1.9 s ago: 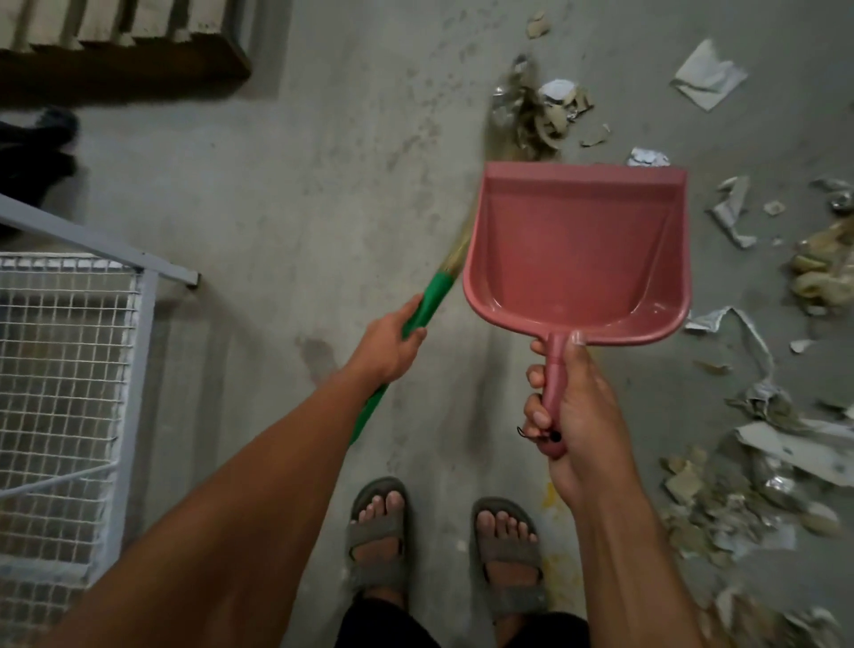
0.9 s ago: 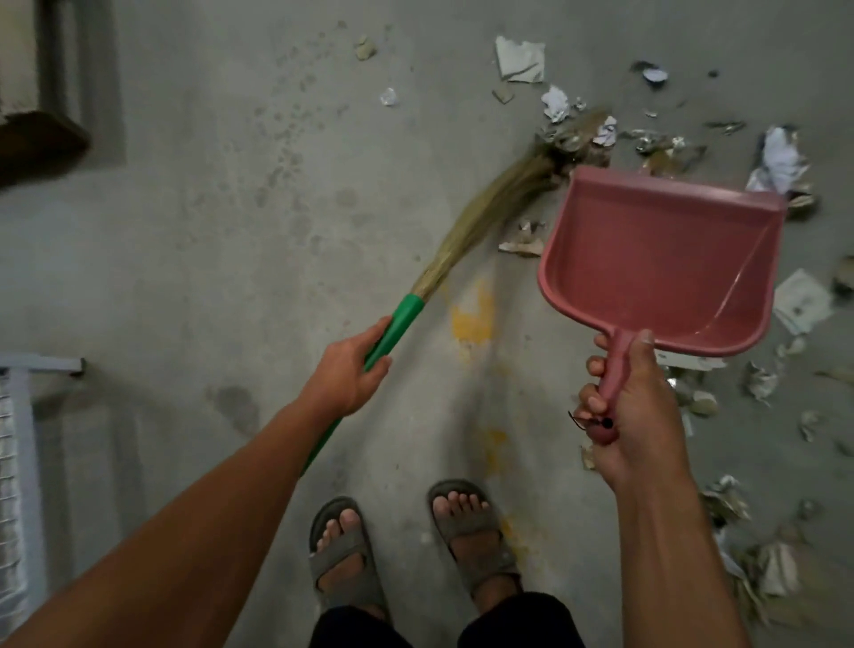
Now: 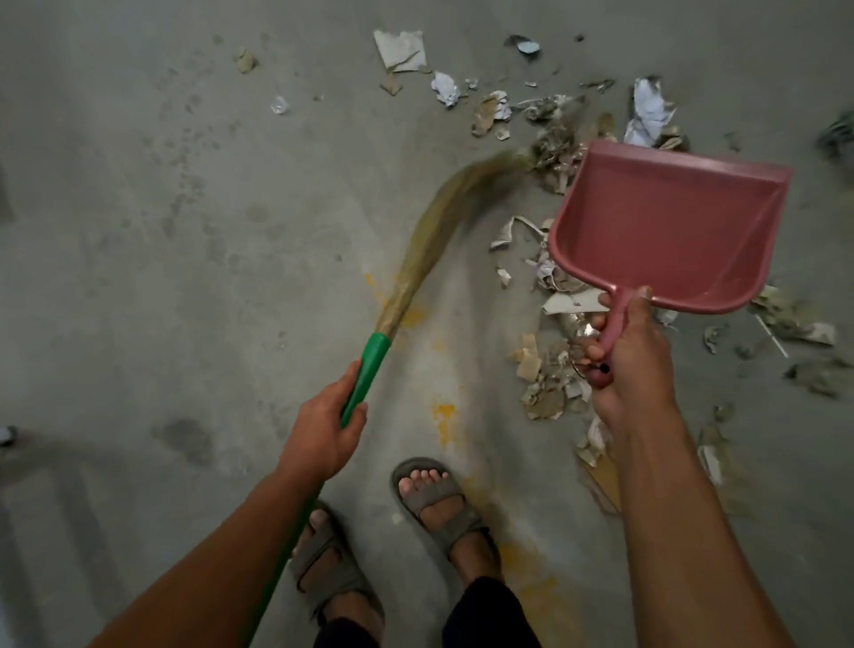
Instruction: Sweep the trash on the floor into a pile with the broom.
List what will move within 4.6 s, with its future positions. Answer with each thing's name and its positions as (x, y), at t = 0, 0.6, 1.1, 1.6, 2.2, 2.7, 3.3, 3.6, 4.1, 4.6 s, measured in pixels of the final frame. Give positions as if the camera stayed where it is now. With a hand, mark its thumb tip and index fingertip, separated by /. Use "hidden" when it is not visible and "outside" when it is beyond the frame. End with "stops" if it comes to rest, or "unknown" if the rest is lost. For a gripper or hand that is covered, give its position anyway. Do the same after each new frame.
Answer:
grass broom with green handle: (379, 345) (446, 373) (400, 398) (219, 310) (127, 185) (183, 131) (280, 101) (269, 77) (364, 164) (422, 232)
pink plastic dustpan: (666, 233) (654, 240) (591, 227) (428, 154) (301, 59) (335, 8) (373, 31) (423, 43) (521, 137) (630, 244)
folded white paper napkin: (400, 49) (400, 49) (400, 49) (400, 49) (400, 49) (400, 49) (400, 49) (400, 49) (400, 49) (693, 198)
small crumpled white paper: (444, 88) (444, 88) (444, 88) (444, 88) (444, 88) (444, 88) (444, 88) (444, 88) (481, 91) (642, 194)
left hand: (363, 404)/(354, 359) (417, 430)/(420, 380) (373, 445)/(376, 400) (190, 379)/(190, 328) (138, 212)/(114, 197) (177, 179)/(163, 142) (256, 130)/(264, 104) (242, 119)/(247, 82) (337, 188)/(348, 163) (376, 256)/(402, 221)
right hand: (646, 288)/(601, 297) (634, 296)/(590, 305) (572, 284)/(535, 296) (426, 220)/(394, 242) (314, 111)/(298, 139) (341, 60)/(322, 86) (363, 78)/(343, 97) (401, 86)/(378, 104) (487, 176)/(461, 183) (579, 275)/(544, 274)

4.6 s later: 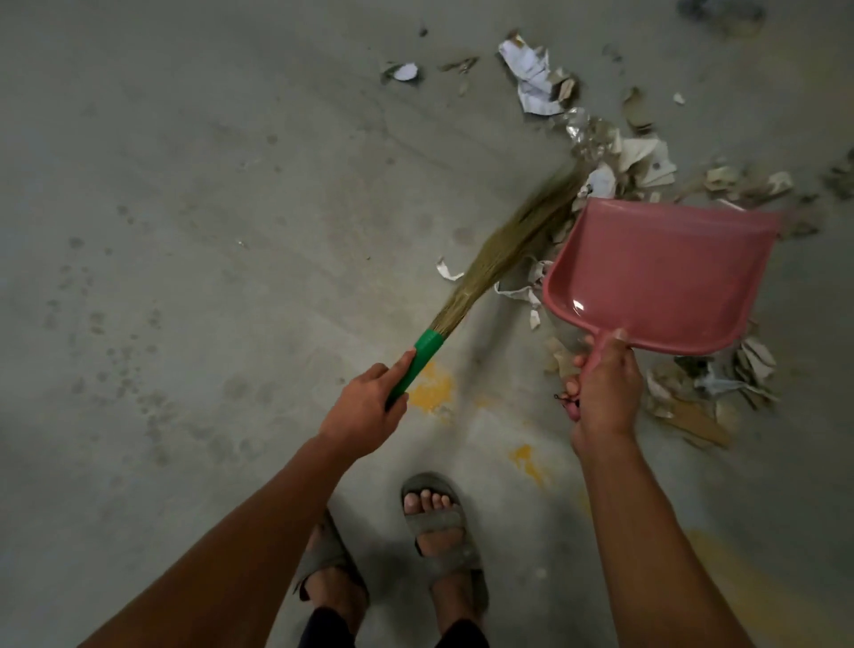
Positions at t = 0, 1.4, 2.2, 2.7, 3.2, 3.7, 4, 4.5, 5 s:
grass broom with green handle: (431, 342) (467, 388) (448, 358) (379, 278) (253, 126) (297, 91) (392, 114) outside outside
pink plastic dustpan: (659, 278) (654, 303) (725, 292) (704, 205) (503, 89) (537, 52) (575, 58) (594, 13) outside
folded white paper napkin: (635, 151) (604, 148) stops
small crumpled white paper: (599, 182) (570, 191) stops
small oval white scrap: (404, 72) (404, 72) (404, 72) (404, 72) (404, 72) (404, 72) (472, 65) hidden hidden
left hand: (404, 392)/(405, 343) (460, 449)/(445, 399) (434, 428)/(423, 370) (363, 354)/(348, 291) (250, 192)/(221, 136) (302, 117)/(284, 89) (373, 148)/(375, 114) (336, 46)/outside (332, 25)/outside
right hand: (627, 329)/(587, 338) (628, 355)/(590, 367) (682, 348)/(638, 354) (658, 275)/(611, 290) (478, 157)/(444, 180) (518, 105)/(492, 127) (555, 104)/(525, 125) (566, 57)/(535, 78) (516, 14)/(489, 33)

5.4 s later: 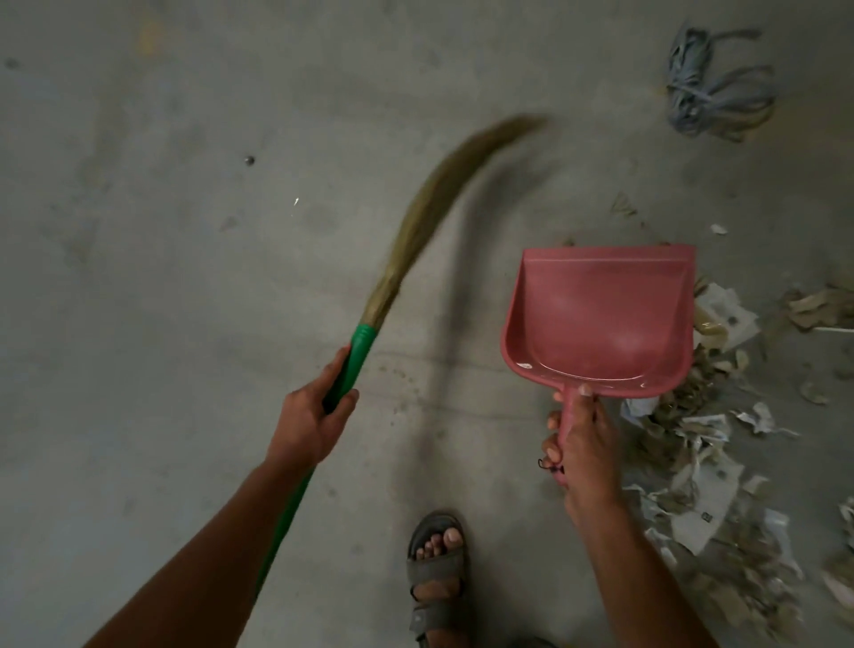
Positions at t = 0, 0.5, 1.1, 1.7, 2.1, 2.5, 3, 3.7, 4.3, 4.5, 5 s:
grass broom with green handle: (364, 334) (242, 291) (374, 318) (547, 342) (573, 347) (686, 382) (576, 420) (696, 544) (743, 519) (746, 495) (754, 307)
pink plastic dustpan: (600, 322) (495, 297) (589, 348) (782, 416) outside outside outside outside outside outside outside
left hand: (351, 391)/(342, 343) (256, 323)/(228, 294) (356, 372)/(351, 323) (515, 376)/(531, 333) (549, 396)/(554, 345) (646, 410)/(667, 369) (561, 476)/(554, 422) (653, 594)/(673, 541) (691, 571)/(719, 511) (694, 547)/(723, 486) (710, 365)/(725, 305)
right hand: (587, 383)/(555, 397) (493, 360)/(467, 380) (572, 412)/(544, 424) (753, 482)/(705, 483) outside/(788, 537) outside/(830, 572) outside outside outside outside outside

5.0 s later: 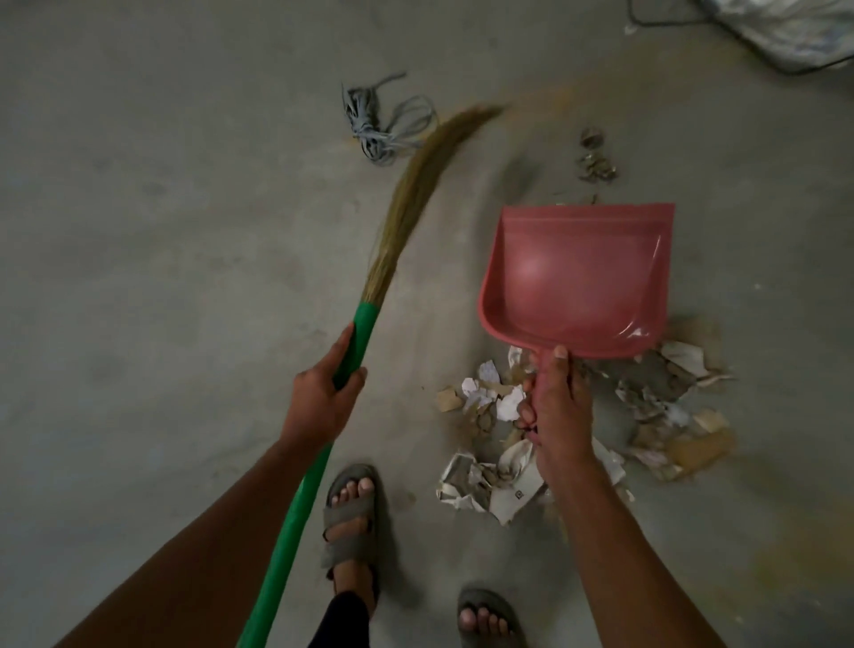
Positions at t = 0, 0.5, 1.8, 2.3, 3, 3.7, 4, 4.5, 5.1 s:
grass broom with green handle: (367, 313) (318, 191) (396, 321) (413, 159) (453, 133) (513, 168) (518, 225) (511, 245) (450, 316)
pink plastic dustpan: (578, 283) (482, 227) (594, 323) (580, 246) (560, 212) (604, 235) (639, 274) (664, 358) (684, 420)
grey cord bundle: (380, 122) (380, 122) (540, 235) hidden hidden (531, 272) stops
left hand: (360, 369)/(345, 322) (318, 220)/(306, 191) (369, 361)/(376, 318) (406, 206)/(392, 172) (431, 148)/(439, 132) (492, 173)/(501, 164) (479, 232)/(498, 215) (493, 256)/(499, 235) (428, 354)/(426, 319)
right hand: (563, 344)/(528, 368) (472, 282)/(448, 298) (570, 377)/(532, 399) (561, 300)/(528, 331) (533, 247)/(506, 261) (566, 270)/(541, 280) (595, 310)/(562, 320) (622, 400)/(584, 415) (647, 476)/(604, 481)

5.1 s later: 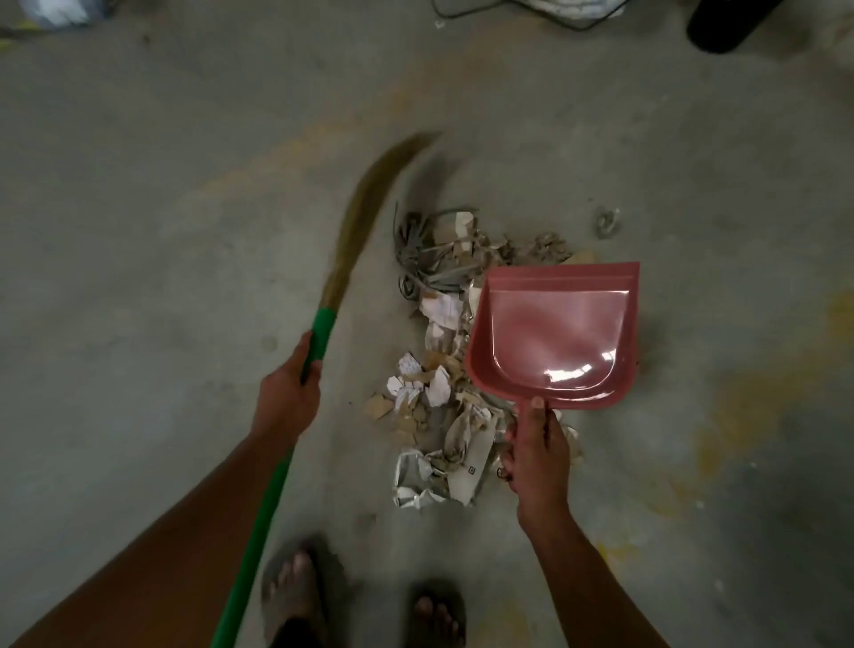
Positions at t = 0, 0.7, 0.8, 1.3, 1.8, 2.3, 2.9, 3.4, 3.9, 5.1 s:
grass broom with green handle: (326, 318) (401, 376) (399, 382) (393, 489) (485, 498) (511, 558) (555, 571) (646, 517) (700, 576) (749, 516)
pink plastic dustpan: (555, 337) (543, 373) (551, 381) (620, 405) (688, 438) (686, 384) (689, 386) (712, 376) (805, 355) (785, 321)
grey cord bundle: (426, 254) (510, 277) (513, 266) (513, 266) (513, 266) (513, 266) (513, 266) (513, 266) (513, 266) (620, 281)
flat white cardboard strip: (471, 466) (471, 466) (471, 466) (471, 466) (471, 466) (471, 466) (498, 433) (508, 422) (508, 422) (528, 370)
left hand: (314, 361)/(304, 329) (379, 422)/(379, 381) (378, 431)/(375, 389) (406, 530)/(382, 498) (494, 559)/(466, 510) (552, 610)/(505, 586) (588, 614)/(542, 593) (687, 570)/(636, 541) (761, 629)/(703, 613) (805, 554)/(758, 546)
right hand: (540, 400)/(511, 421) (533, 430)/(508, 445) (541, 440)/(514, 457) (627, 477)/(599, 497) (696, 509)/(666, 530) (720, 444)/(708, 480) (724, 432)/(720, 463) (750, 423)/(738, 452) (853, 405)/(840, 439) (826, 351)/(823, 377)

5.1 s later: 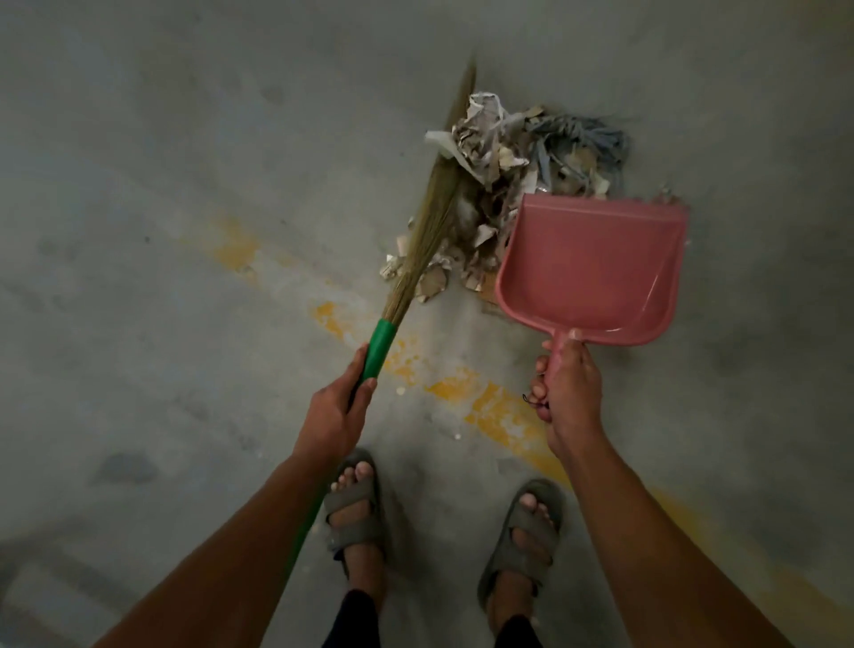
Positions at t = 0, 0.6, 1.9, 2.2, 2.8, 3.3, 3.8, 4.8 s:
grass broom with green handle: (384, 330) (480, 350) (500, 392) (458, 409) (545, 422) (604, 426) (529, 451) (601, 434)
pink plastic dustpan: (592, 271) (719, 313) (726, 303) (722, 326) (749, 379) (850, 398) outside outside
grey cord bundle: (576, 140) (650, 151) hidden hidden hidden hidden hidden hidden
left hand: (368, 379)/(360, 342) (459, 398)/(453, 356) (493, 449)/(474, 407) (469, 463)/(435, 429) (557, 466)/(517, 437) (614, 482)/(573, 438) (553, 500)/(504, 470) (601, 493)/(575, 450)
right hand: (576, 328)/(547, 346) (692, 372)/(651, 387) (713, 369)/(676, 389) (712, 389)/(678, 409) (742, 441)/(705, 458) (834, 469)/(780, 484) (848, 503)/(808, 524) outside/(819, 463)

